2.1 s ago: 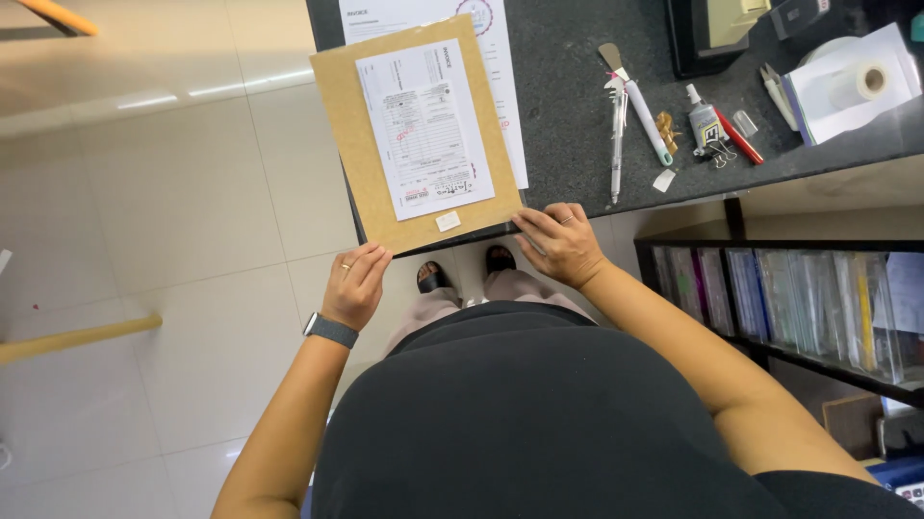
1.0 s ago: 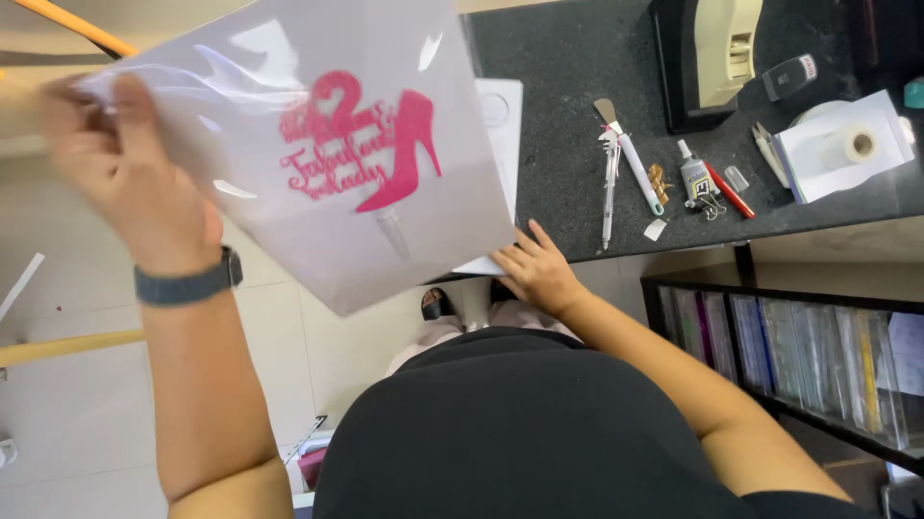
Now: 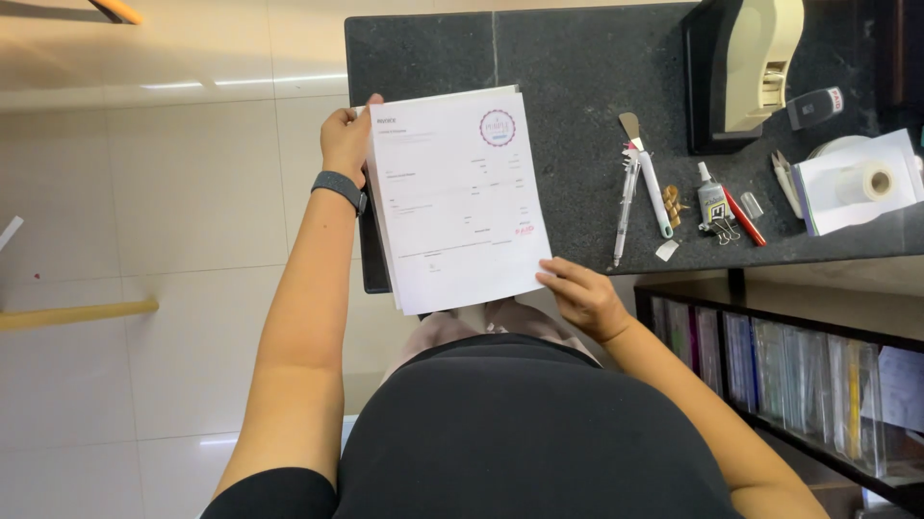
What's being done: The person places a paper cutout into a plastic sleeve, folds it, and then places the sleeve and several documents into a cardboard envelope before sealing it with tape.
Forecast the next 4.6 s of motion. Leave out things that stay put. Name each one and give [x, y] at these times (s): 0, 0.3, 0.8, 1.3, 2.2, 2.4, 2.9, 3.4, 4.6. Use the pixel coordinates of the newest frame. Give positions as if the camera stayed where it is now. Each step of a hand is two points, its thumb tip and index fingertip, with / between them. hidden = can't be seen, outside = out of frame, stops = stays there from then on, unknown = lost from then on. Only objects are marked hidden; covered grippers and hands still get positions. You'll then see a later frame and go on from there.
plastic sleeve with pink cutout and brown backing: [453, 202] [450, 196] [440, 195] [447, 195] [467, 191] [470, 196] [466, 206] [466, 207] [476, 203]
white invoice sheet: [456, 199] [451, 195] [440, 194] [447, 193] [467, 190] [469, 196] [463, 207] [464, 208] [481, 204]
left hand: [369, 99]/[368, 122] [370, 104]/[368, 122] [382, 118]/[362, 120] [386, 118]/[364, 124] [392, 110]/[369, 112] [396, 121]/[367, 121] [393, 130]/[364, 134] [397, 134]/[368, 138] [446, 214]/[434, 195]
right hand: [553, 277]/[538, 278] [546, 274]/[533, 274] [762, 125]/[752, 125] [782, 87]/[776, 100] [580, 64]/[595, 29] [518, 88]/[520, 89] [479, 94]/[490, 101] [475, 106]/[504, 56] [559, 135]/[565, 137]

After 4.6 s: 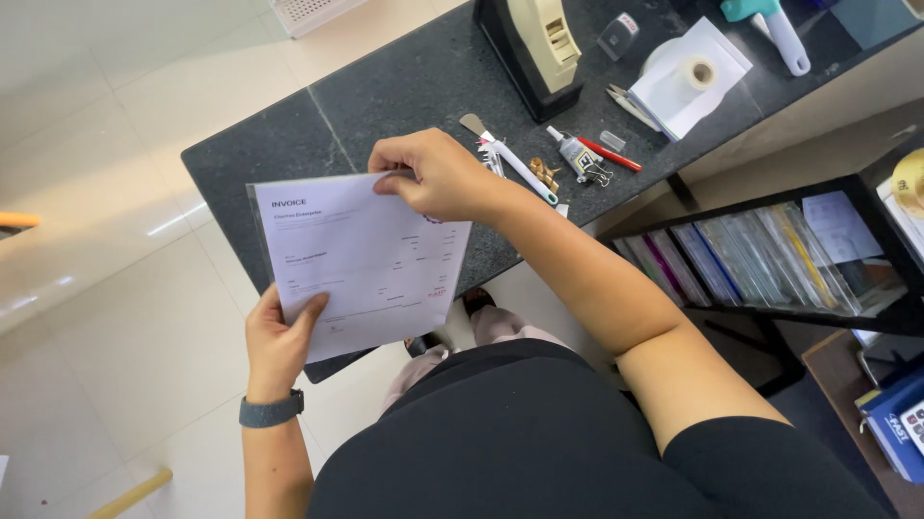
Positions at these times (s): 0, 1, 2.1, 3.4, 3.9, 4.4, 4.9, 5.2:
plastic sleeve with pink cutout and brown backing: [361, 264] [313, 148] stops
white invoice sheet: [364, 264] [313, 148] stops
glue tube with binder clip: [579, 156] [594, 126] [621, 128] stops
red pen-shaped craft tool: [609, 154] [609, 154] [603, 133] [578, 151] [608, 163] [619, 161] [526, 141] [506, 155]
clear and white pen: [507, 206] [507, 206] [481, 194] [567, 142] [605, 140] stops
small white thread snips: [632, 107] [632, 107] [632, 107] [632, 107] [624, 98] [607, 94] [611, 78] [568, 162]
left hand: [327, 293]/[309, 281] [394, 165]/[381, 134] [482, 198]/[465, 166] [552, 176]/[559, 161] [579, 162]/[580, 154] [589, 154]/[601, 154] [506, 154]/[509, 149] [494, 168]/[493, 162]
right hand: [375, 187]/[381, 186] [594, 154]/[603, 121] [579, 149]/[574, 143] [577, 161]/[579, 148] [639, 116]/[634, 114] [613, 105]/[617, 95] [604, 94]/[615, 85] [566, 170]/[566, 152]

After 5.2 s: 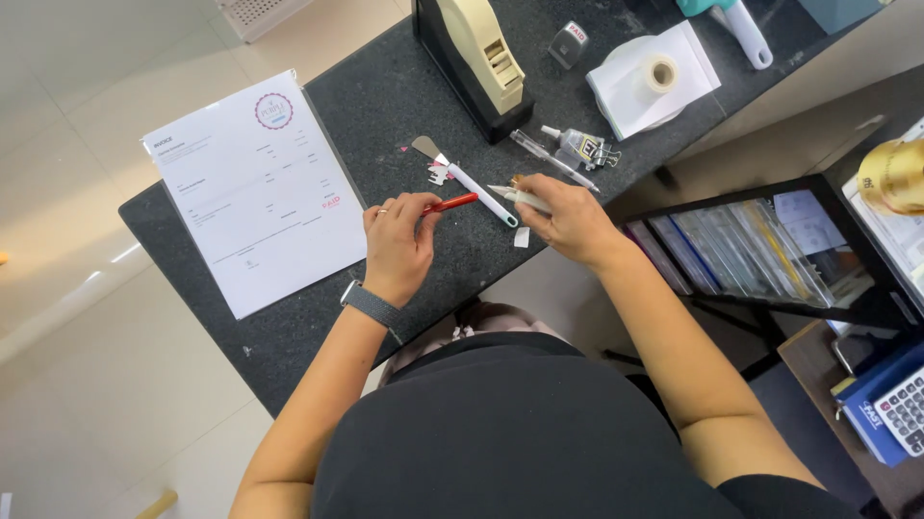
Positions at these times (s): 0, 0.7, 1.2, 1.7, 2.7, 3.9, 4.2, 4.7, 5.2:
red pen-shaped craft tool: [450, 203] [413, 249] [562, 149] [562, 150] [544, 150] [499, 192] [528, 172] [596, 171] [655, 140]
small white thread snips: [520, 198] [533, 208] [607, 181] [583, 168] [585, 161] [530, 213] [570, 177] outside hidden
left hand: [441, 213]/[440, 206] [437, 251]/[416, 270] [552, 162]/[551, 159] [555, 166]/[558, 151] [566, 166]/[560, 153] [520, 191]/[529, 203] [541, 180]/[535, 165] [570, 182]/[596, 159] [619, 149]/[655, 130]
right hand: [518, 206]/[517, 186] [531, 224]/[534, 204] [609, 190]/[614, 178] [587, 177]/[591, 163] [580, 166]/[581, 155] [542, 202]/[524, 189] [577, 177]/[562, 140] [907, 10]/outside outside

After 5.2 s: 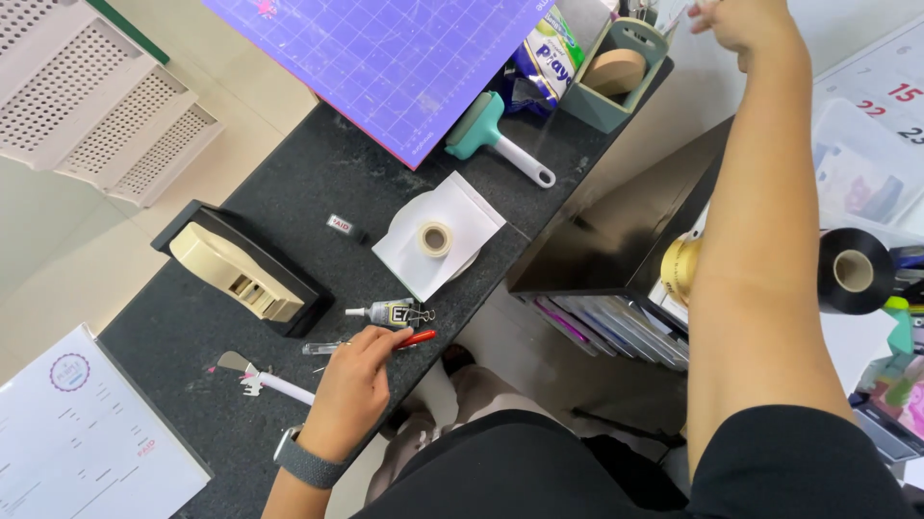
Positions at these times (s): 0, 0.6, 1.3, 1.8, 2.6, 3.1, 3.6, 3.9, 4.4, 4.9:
glue tube with binder clip: [393, 313] [393, 313] [393, 313] [393, 313] [393, 313] [396, 311] [390, 312] [371, 299] [386, 322] [402, 316]
red pen-shaped craft tool: [414, 339] [436, 275] outside hidden hidden hidden hidden hidden [632, 5] [632, 5]
white-handled spatula: [274, 382] [274, 382] [274, 382] [280, 386] [455, 234] hidden hidden hidden hidden [661, 21]
left hand: [377, 361]/[410, 330] [398, 297]/[415, 273] [395, 339]/[397, 330] [275, 404]/[273, 414] [379, 322]/[371, 304] [374, 323]/[388, 295] [369, 324]/[376, 296] [369, 319]/[354, 297] [396, 337]/[373, 317] [410, 328]/[389, 313]
right hand: [712, 29]/[703, 20] [514, 191]/[504, 156] outside unknown

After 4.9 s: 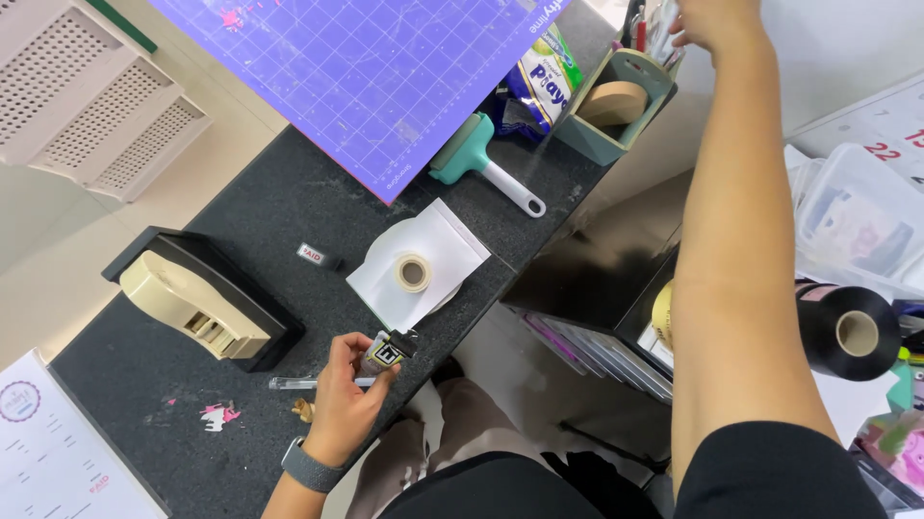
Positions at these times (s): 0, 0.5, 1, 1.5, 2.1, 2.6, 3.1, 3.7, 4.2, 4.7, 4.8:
glue tube with binder clip: [384, 353] [387, 349] [402, 329] [420, 361] [413, 392] [633, 84] hidden hidden hidden hidden hidden
white-handled spatula: [670, 43] [641, 30] hidden hidden hidden hidden hidden hidden hidden hidden hidden
gray PAID stamp: [319, 258] [319, 258] [319, 258] [319, 258] [319, 258] [314, 237] [396, 237] [329, 307] [336, 309] [451, 379] [474, 401]
small clear tape roll: [411, 272] [411, 272] [411, 272] [411, 272] [411, 272] [411, 272] [411, 272] [596, 105] [619, 92] hidden hidden
left hand: [393, 367]/[371, 349] [396, 365]/[373, 349] [409, 346]/[383, 327] [441, 374]/[420, 350] [436, 417]/[396, 371] [315, 266]/[337, 235] [380, 258]/[384, 237] [323, 327]/[320, 311] [332, 325]/[328, 308] [451, 393]/[447, 363] [474, 415]/[473, 385]
right hand: outside [635, 47]/[633, 48] [424, 318]/[411, 279] [410, 401]/[399, 320] [416, 392]/[399, 360] [650, 71]/[633, 56] [550, 160]/[567, 146] [565, 127]/[594, 105] [602, 96]/[635, 84] [470, 395]/[460, 342] [485, 420]/[474, 374]

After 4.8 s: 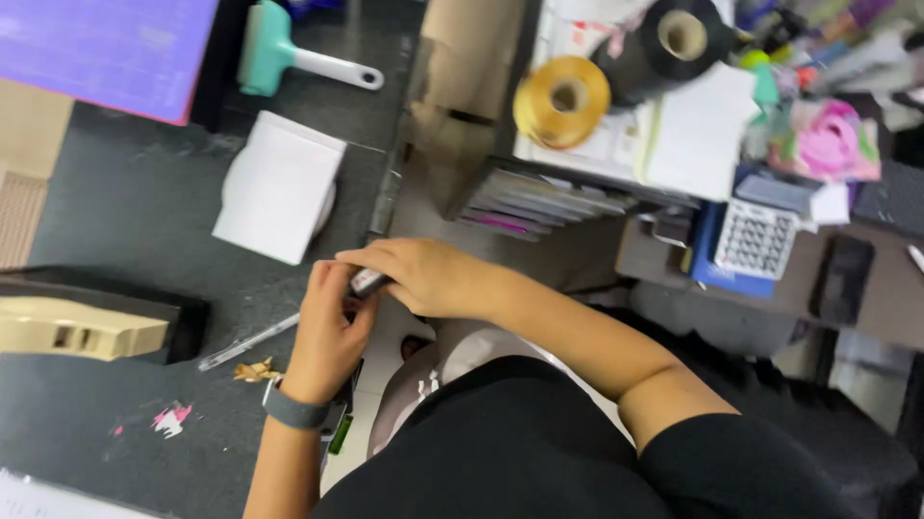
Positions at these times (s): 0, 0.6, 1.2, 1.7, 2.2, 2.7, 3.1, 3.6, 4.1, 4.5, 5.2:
clear and white pen: [251, 342] [251, 342] [251, 342] [233, 355] [353, 450] [601, 329] [769, 265] [800, 262] [837, 239] [837, 33] hidden
gray PAID stamp: [367, 281] [793, 156] hidden hidden hidden hidden hidden hidden hidden hidden hidden
purple pen: hidden hidden hidden hidden hidden [850, 194] [850, 194] [850, 194] [850, 194] [837, 189] outside
left hand: [375, 293]/[361, 268] [539, 332]/[535, 309] [447, 378]/[434, 371] [346, 437]/[334, 435] [315, 480]/[314, 458] [549, 356]/[558, 351] [668, 296]/[672, 290] [756, 271]/[755, 269] [844, 237]/[840, 237] [831, 40]/[833, 37] [862, 90]/[895, 65]
right hand: [382, 291]/[345, 253] [781, 165]/[804, 142] [753, 141]/[786, 120] [293, 360]/[274, 353] [362, 443]/[370, 426] [592, 349]/[626, 330] [783, 234]/[730, 265] [836, 230]/[789, 240] [866, 224]/[808, 216] [833, 211]/[828, 207] outside

